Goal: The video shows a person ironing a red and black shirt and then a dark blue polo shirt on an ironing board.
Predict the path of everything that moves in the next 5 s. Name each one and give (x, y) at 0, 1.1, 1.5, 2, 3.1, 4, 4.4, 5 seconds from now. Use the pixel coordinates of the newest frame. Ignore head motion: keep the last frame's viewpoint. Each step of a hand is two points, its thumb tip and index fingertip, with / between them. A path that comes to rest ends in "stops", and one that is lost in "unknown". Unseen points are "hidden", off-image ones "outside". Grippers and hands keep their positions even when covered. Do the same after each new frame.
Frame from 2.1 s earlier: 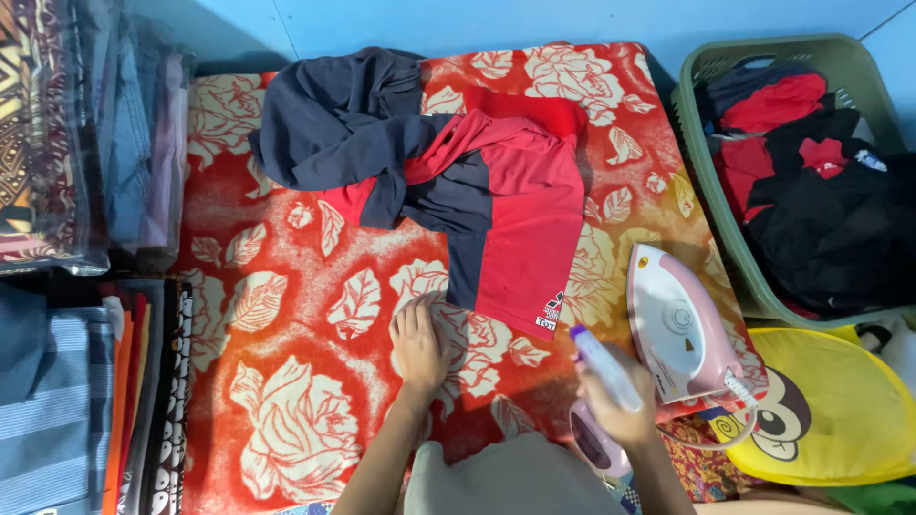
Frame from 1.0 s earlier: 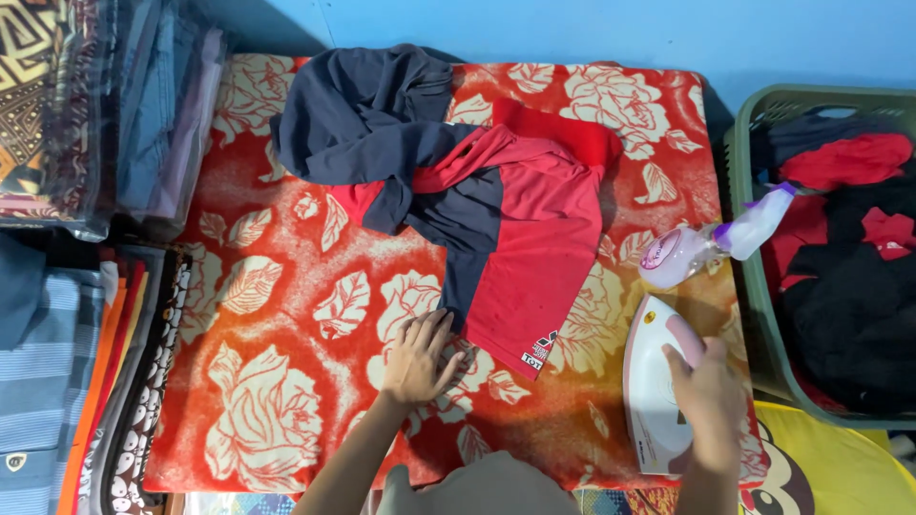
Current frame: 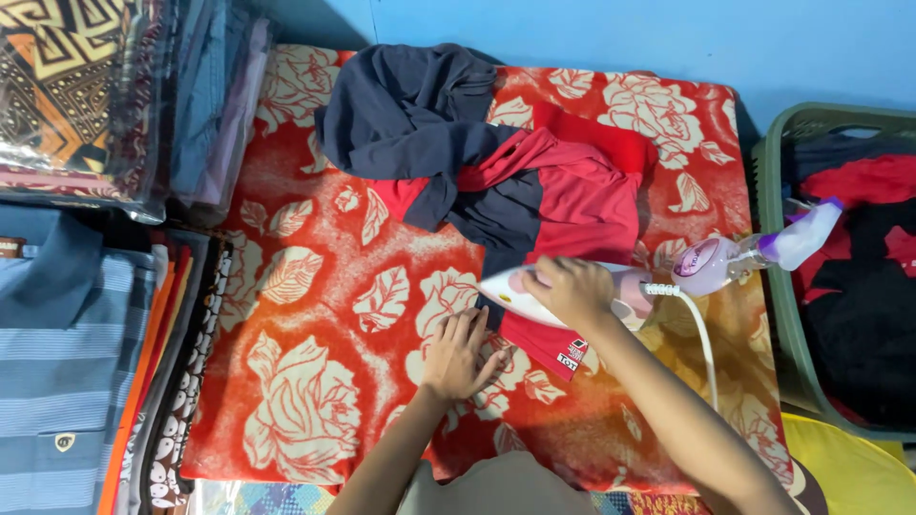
pink and white iron: (565, 295) (570, 300) (594, 293) (579, 296) (579, 284) (614, 286) (593, 293) (567, 291)
right hand: (526, 277)/(545, 273) (525, 269)/(552, 269) (555, 269)/(580, 269) (540, 277)/(564, 277) (534, 251)/(561, 257) (555, 249)/(582, 258) (532, 272)/(558, 273) (511, 267)/(540, 267)

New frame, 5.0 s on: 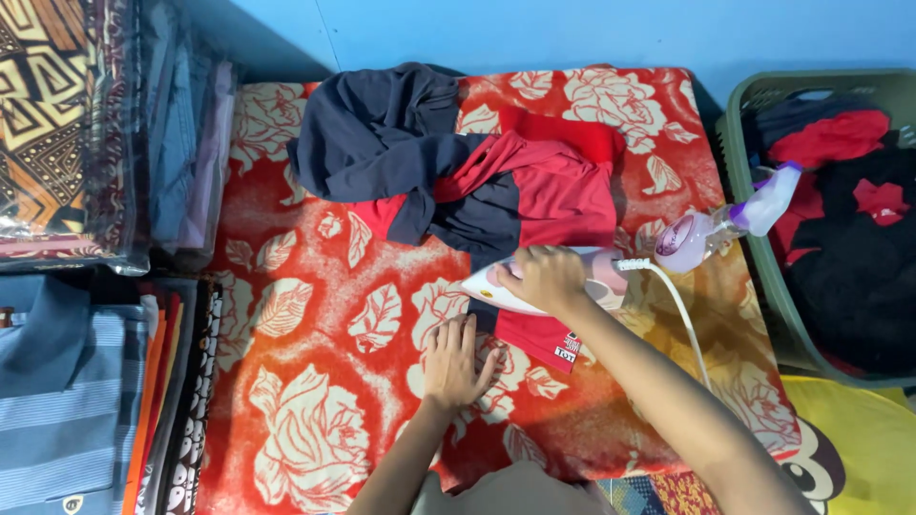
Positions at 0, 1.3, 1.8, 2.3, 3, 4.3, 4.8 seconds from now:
pink and white iron: (547, 283) (495, 358) (481, 359) (503, 357) (497, 363) (514, 347) (508, 359)
left hand: (498, 350)/(475, 315) (425, 343)/(409, 306) (425, 343)/(421, 307) (461, 343)/(460, 303) (457, 338)/(460, 303) stops
right hand: (499, 269)/(528, 265) (477, 299)/(484, 290) (475, 300)/(488, 283) (508, 289)/(526, 280) (498, 299)/(516, 286) (516, 280)/(535, 278) (506, 291)/(526, 283)

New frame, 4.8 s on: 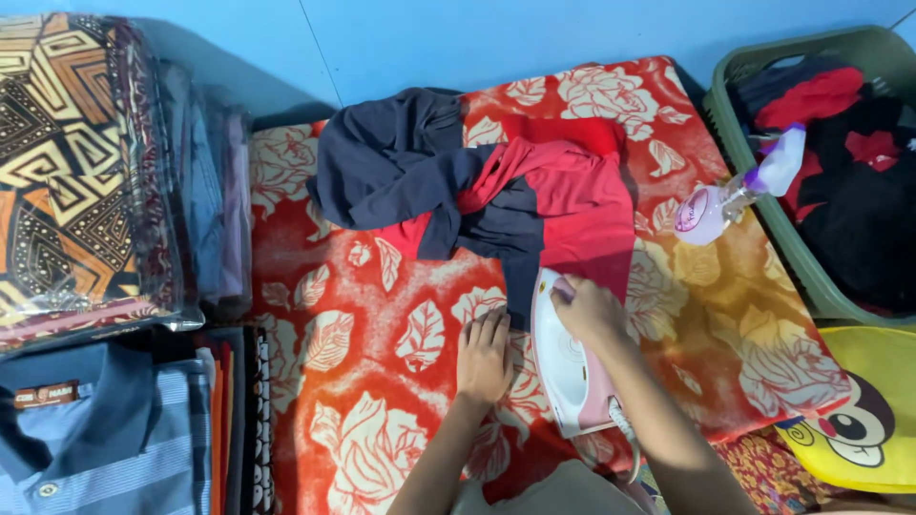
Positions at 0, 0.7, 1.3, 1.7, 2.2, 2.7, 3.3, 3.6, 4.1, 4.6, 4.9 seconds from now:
red and navy polo shirt: (490, 197) (490, 197) (490, 197) (490, 197) (490, 197) (490, 197) (494, 181) (530, 72) (537, 184) (539, 159) (578, 106)
pink and white iron: (574, 355) (568, 349) (576, 368) (683, 287) (688, 275) (729, 303) (720, 311) stops
left hand: (510, 341)/(510, 315) (510, 345)/(510, 313) (508, 341)/(506, 311) (529, 348)/(526, 317) (530, 347)/(531, 320) (462, 270)/(465, 270) (376, 179)/(372, 178) (302, 144)/(316, 157) (480, 332)/(466, 343) (471, 238)/(443, 221) (489, 102)/(476, 95)
right hand: (552, 289)/(566, 279) (537, 292)/(546, 276) (533, 331)/(532, 304) (629, 265)/(627, 244) (608, 266)/(598, 249) (665, 262)/(670, 248) (596, 152)/(590, 152) outside (625, 315)/(628, 305) (627, 195)/(632, 199) (746, 71)/(753, 58)

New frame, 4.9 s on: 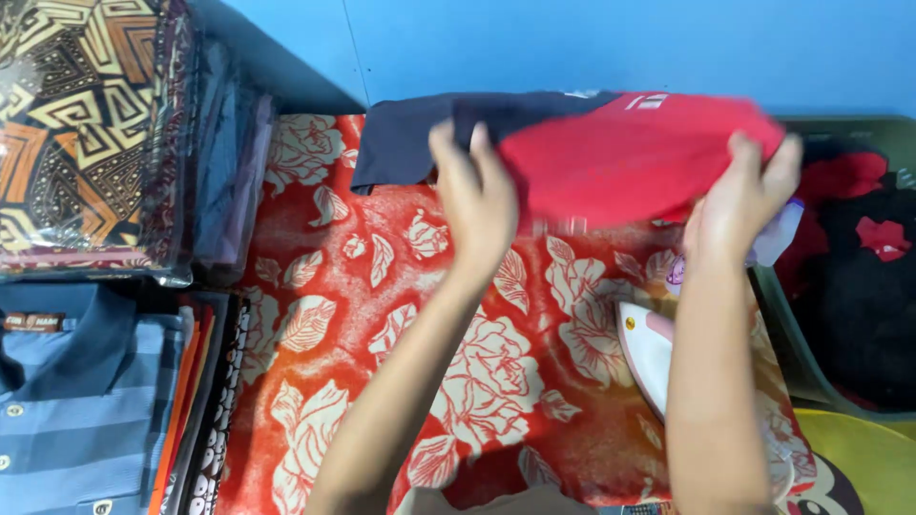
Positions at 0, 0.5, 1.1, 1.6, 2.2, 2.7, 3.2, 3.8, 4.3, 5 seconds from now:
red and navy polo shirt: (572, 150) (540, 210) (534, 213) (526, 214) (530, 223) (540, 221) (535, 211) stops
purple spray bottle: (770, 236) (770, 236) (770, 236) (770, 236) (770, 236) (770, 236) (770, 236) (770, 236) (753, 258) (589, 433)
left hand: (478, 133)/(469, 125) (470, 302)/(449, 308) (454, 334)/(460, 314) (453, 331)/(471, 296) (476, 328)/(477, 305) (497, 335)/(497, 303) (549, 381)/(503, 309) (532, 335)/(502, 289) (484, 298)/(476, 281) (490, 282)/(475, 273)
right hand: (742, 145)/(750, 134) (535, 355)/(553, 360) (497, 392)/(512, 387) (524, 409)/(530, 396) (679, 362)/(700, 348) (635, 346)/(638, 347) (598, 332)/(619, 312) (545, 346)/(555, 302) (758, 236)/(801, 229) (550, 414)/(551, 404)

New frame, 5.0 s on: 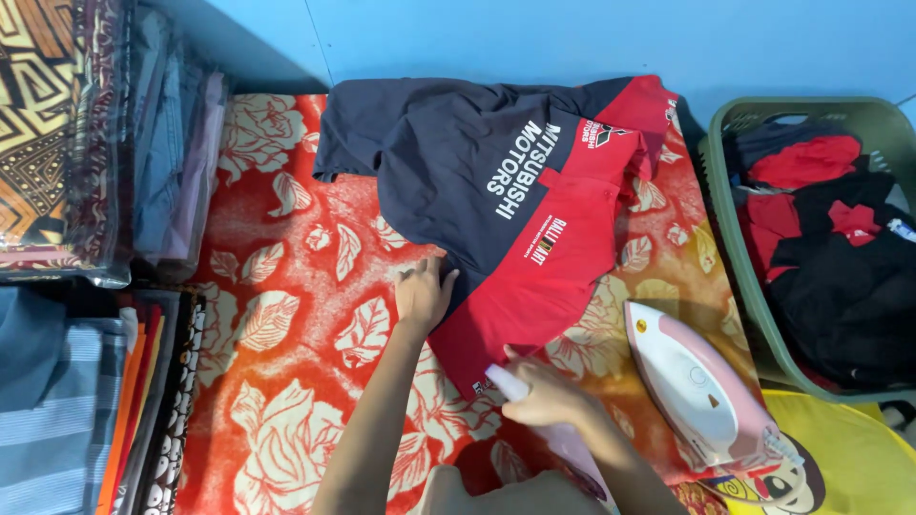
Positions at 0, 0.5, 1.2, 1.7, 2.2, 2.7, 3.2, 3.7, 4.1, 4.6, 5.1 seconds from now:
pink and white iron: (698, 386) (698, 386) (698, 386) (698, 386) (698, 386) (698, 386) (692, 396) (486, 342) (449, 343) (458, 345) (461, 336)
purple spray bottle: (551, 426) (517, 443) (546, 424) (636, 467) (608, 484) (727, 263) (704, 271) stops
left hand: (453, 273)/(437, 264) (441, 270)/(429, 260) (401, 355)/(366, 326) (395, 360)/(361, 336) (383, 362)/(356, 339) (469, 378)/(437, 324) (478, 376)/(432, 321) (452, 355)/(408, 321) (449, 357)/(408, 322) stops
right hand: (513, 408)/(514, 398) (478, 444)/(498, 419) (513, 385)/(503, 363) (612, 422)/(617, 395) (576, 466)/(571, 451) (745, 236)/(801, 215) (694, 346)/(703, 361) (473, 290)/(488, 279) (453, 305)/(448, 290) (463, 310)/(458, 295) (457, 297)/(459, 284)

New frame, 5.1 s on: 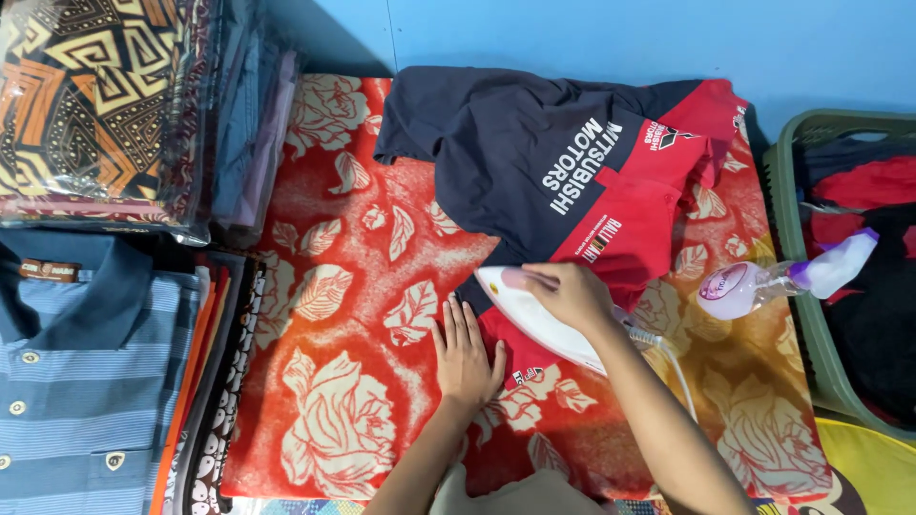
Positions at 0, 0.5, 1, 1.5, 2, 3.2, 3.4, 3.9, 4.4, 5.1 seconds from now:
pink and white iron: (552, 315) (532, 309) (523, 302) (551, 328) (536, 319) (604, 351) (594, 351) (580, 345) (541, 309) (580, 343)
left hand: (502, 344)/(466, 305) (501, 345)/(465, 306) (499, 341)/(469, 302) (488, 330)/(467, 295) (487, 328)/(465, 295) (486, 330)/(466, 294) (486, 330)/(465, 295) (486, 330)/(466, 295) (485, 331)/(465, 296) (468, 337)/(466, 295)
right hand: (526, 283)/(526, 272) (506, 270)/(506, 257) (498, 263)/(499, 247) (528, 297)/(525, 283) (513, 286)/(511, 274) (588, 315)/(589, 296) (581, 325)/(574, 306) (562, 322)/(569, 302) (513, 273)/(537, 271) (562, 317)/(578, 320)

